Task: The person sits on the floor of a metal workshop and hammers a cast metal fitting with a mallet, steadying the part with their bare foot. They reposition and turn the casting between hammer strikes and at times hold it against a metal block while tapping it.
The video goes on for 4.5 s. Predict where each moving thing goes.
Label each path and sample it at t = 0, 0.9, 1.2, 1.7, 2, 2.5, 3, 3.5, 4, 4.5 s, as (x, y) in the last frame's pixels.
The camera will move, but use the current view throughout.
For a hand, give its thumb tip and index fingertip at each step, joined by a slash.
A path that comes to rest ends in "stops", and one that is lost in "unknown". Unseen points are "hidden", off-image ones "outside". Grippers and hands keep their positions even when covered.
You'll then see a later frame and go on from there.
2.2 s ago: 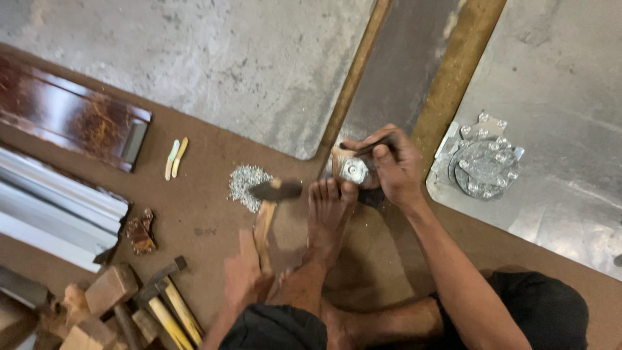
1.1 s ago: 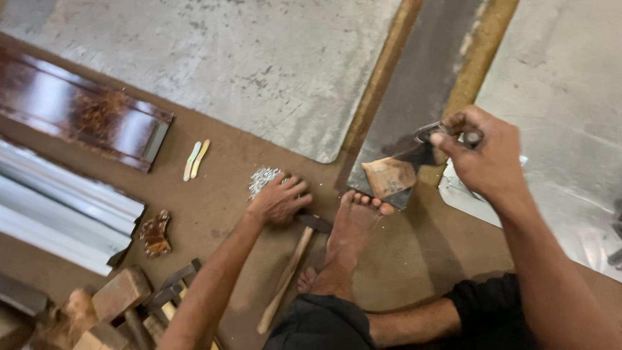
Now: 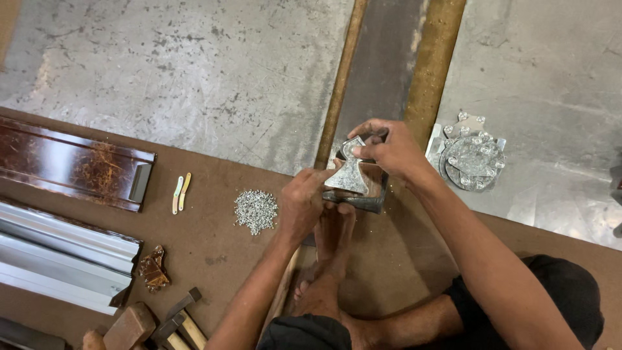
wooden-handled steel hammer: (286, 280) (286, 280) (286, 280) (287, 272) (257, 276) (293, 211) (295, 202) (295, 203) (284, 211) (293, 214)
flared silver metal fitting: (349, 169) (344, 177) (346, 174) (343, 179) (345, 175) (345, 187) (341, 186) (343, 186) (345, 187) (351, 189)
dark steel punch: (375, 139) (366, 145) (396, 121) (356, 151) (366, 161) (357, 170) (351, 170) hidden hidden hidden
left hand: (319, 184)/(332, 169) (318, 190)/(328, 177) (294, 212)/(284, 186) (340, 196)/(347, 178) (298, 241)/(283, 233) (300, 225)/(286, 206) (297, 218)/(290, 205) (296, 216)/(290, 196) (290, 221)/(283, 198) (296, 224)/(289, 202)
right hand: (354, 153)/(352, 138) (346, 161)/(347, 147) (383, 121)/(382, 115) (352, 157)/(351, 154) (360, 164)/(355, 161) (354, 165)/(348, 164) (346, 172)/(347, 167) (347, 173)/(345, 169) (349, 173)/(347, 172) (354, 177)/(346, 171)

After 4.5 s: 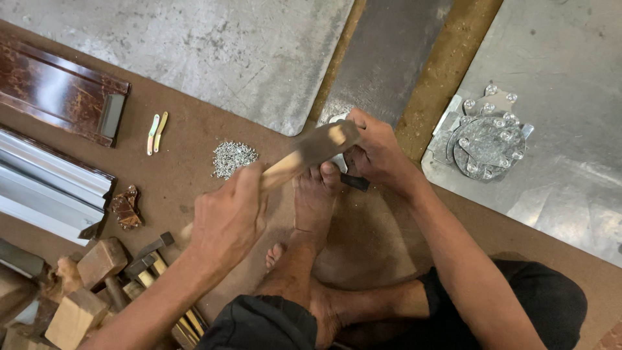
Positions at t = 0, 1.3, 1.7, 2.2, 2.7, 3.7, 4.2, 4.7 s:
wooden-handled steel hammer: (274, 175) (272, 179) (274, 182) (270, 185) (269, 190) (271, 192) (269, 192) (243, 181)
flared silver metal fitting: (338, 160) (340, 162) (339, 162) (340, 160) (339, 129) (338, 128) (337, 129) (329, 148)
left hand: (266, 192)/(260, 166) (264, 198)/(262, 168) (262, 206)/(261, 175) (262, 207)/(262, 173) (263, 209)/(262, 179) (263, 216)/(259, 195) (266, 213)/(260, 190) (256, 201)/(244, 171)
right hand: (344, 146)/(336, 138) (341, 153)/(333, 138) (339, 158)/(328, 140) (342, 158)/(328, 141) (346, 163)/(329, 141) (340, 170)/(335, 155) (343, 163)/(337, 159) (348, 129)/(347, 127)

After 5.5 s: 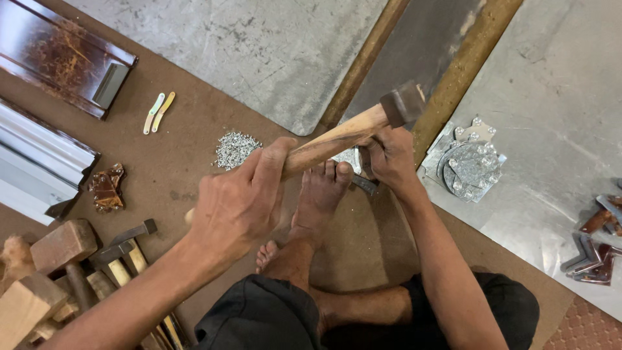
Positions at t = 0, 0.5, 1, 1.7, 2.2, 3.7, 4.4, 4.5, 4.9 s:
wooden-handled steel hammer: (309, 156) (311, 159) (311, 159) (310, 166) (314, 172) (298, 173) (296, 180) (290, 175) (288, 183)
flared silver metal fitting: (350, 157) (353, 156) (353, 157) (352, 135) (348, 139) (349, 135) stops
left hand: (276, 181)/(283, 142) (279, 184)/(288, 146) (274, 186)/(285, 154) (269, 187)/(278, 162) (271, 194)/(279, 169) (260, 202)/(260, 181) (259, 201)/(260, 182) (257, 206)/(257, 188) (256, 206)/(252, 190)
right hand: (360, 137)/(364, 139) (366, 140)/(357, 133) (365, 142)/(357, 134) (364, 142)/(357, 135) (361, 148)/(355, 141) (349, 161)/(347, 144) (352, 163)/(351, 147) (351, 165)/(349, 152) (352, 164)/(351, 160)

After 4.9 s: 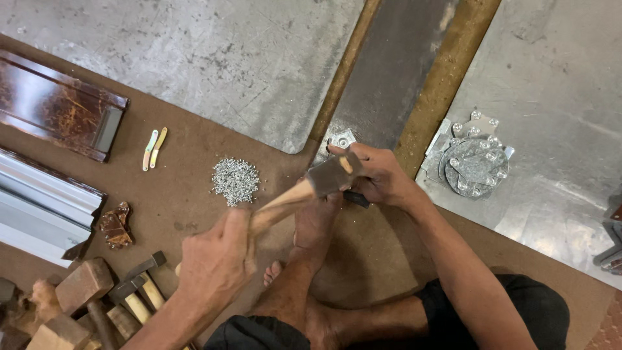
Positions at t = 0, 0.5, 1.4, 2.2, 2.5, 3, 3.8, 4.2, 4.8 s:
wooden-handled steel hammer: (268, 214) (269, 232) (268, 258) (268, 258) (273, 231) (246, 222) (240, 210) (264, 185) (260, 200)
flared silver metal fitting: (337, 149) (335, 161) (338, 148) (338, 154) (333, 158) (333, 159) (336, 165) stops
dark steel punch: hidden (372, 138) (385, 162) (389, 116) (337, 136) (329, 140) (323, 146) (324, 151) hidden
left hand: (249, 234)/(242, 219) (271, 236)/(261, 226) (330, 127)/(324, 116) (292, 136)/(292, 128) (340, 174)/(345, 159) (290, 197)/(271, 177) (258, 203)/(255, 192) (257, 215)/(252, 177) (257, 217)/(251, 179)
right hand: (343, 178)/(340, 175) (354, 142)/(366, 135) (366, 176)/(374, 139) (394, 115)/(388, 120) (331, 143)/(324, 140) (323, 152)/(317, 138) (321, 153)/(326, 143) (321, 158)/(325, 145) (320, 160)/(328, 153)

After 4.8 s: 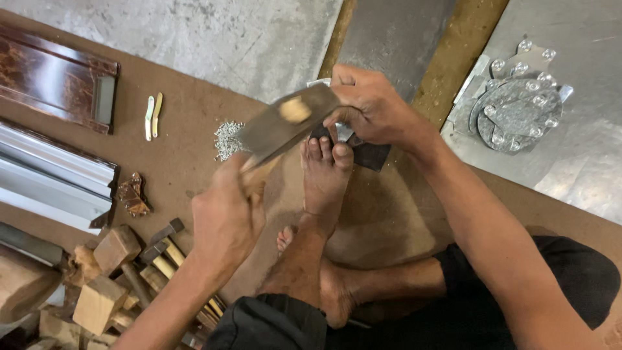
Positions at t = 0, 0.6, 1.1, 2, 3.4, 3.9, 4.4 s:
wooden-handled steel hammer: (258, 170) (262, 167) (258, 172) (268, 179) (256, 202) (270, 210) (211, 256)
flared silver metal fitting: (340, 127) (341, 130) (342, 132) (324, 99) (323, 98) (338, 114) (346, 115)
dark steel punch: hidden hidden hidden hidden hidden (338, 77) (377, 72)
left hand: (256, 189)/(242, 149) (256, 202)/(249, 161) (256, 201)/(241, 163) (263, 209)/(254, 174) (261, 220)/(244, 185) (282, 212)/(267, 193) (325, 149)/(324, 121)
right hand: (321, 121)/(332, 112) (325, 122)/(329, 117) (331, 123)/(331, 117) (327, 134)/(323, 122) (338, 139)/(329, 127) (319, 97)/(314, 74) (341, 87)/(353, 85)

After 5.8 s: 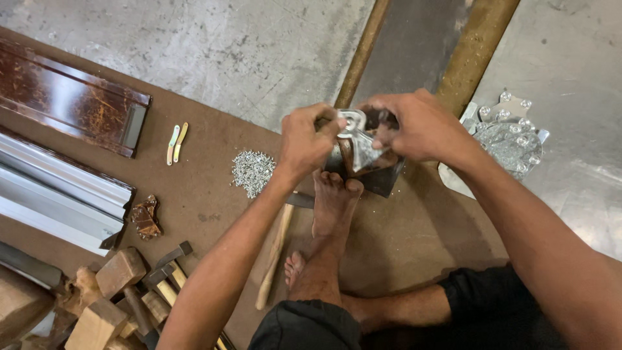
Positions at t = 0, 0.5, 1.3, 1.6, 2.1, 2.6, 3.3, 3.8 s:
wooden-handled steel hammer: (276, 248) (276, 248) (282, 234) (282, 203) (312, 167) (309, 164) (307, 168) (309, 169)
flared silver metal fitting: (359, 141) (351, 149) (347, 150) (350, 152) (354, 159) stops
dark steel punch: (386, 120) (370, 115) (348, 137) (347, 137) hidden hidden hidden hidden
left hand: (340, 118)/(335, 115) (327, 135)/(324, 136) (284, 252)/(271, 237) (268, 229)/(260, 206) (289, 198)/(281, 162) (287, 199)/(286, 164) (293, 199)/(286, 171) (288, 203)/(284, 174)
right hand: (376, 143)/(362, 109) (368, 119)/(359, 116) (341, 141)/(334, 134) (341, 143)/(336, 136) (346, 137)/(345, 134) (346, 146)/(345, 136) (353, 145)/(340, 137) (352, 150)/(346, 143)

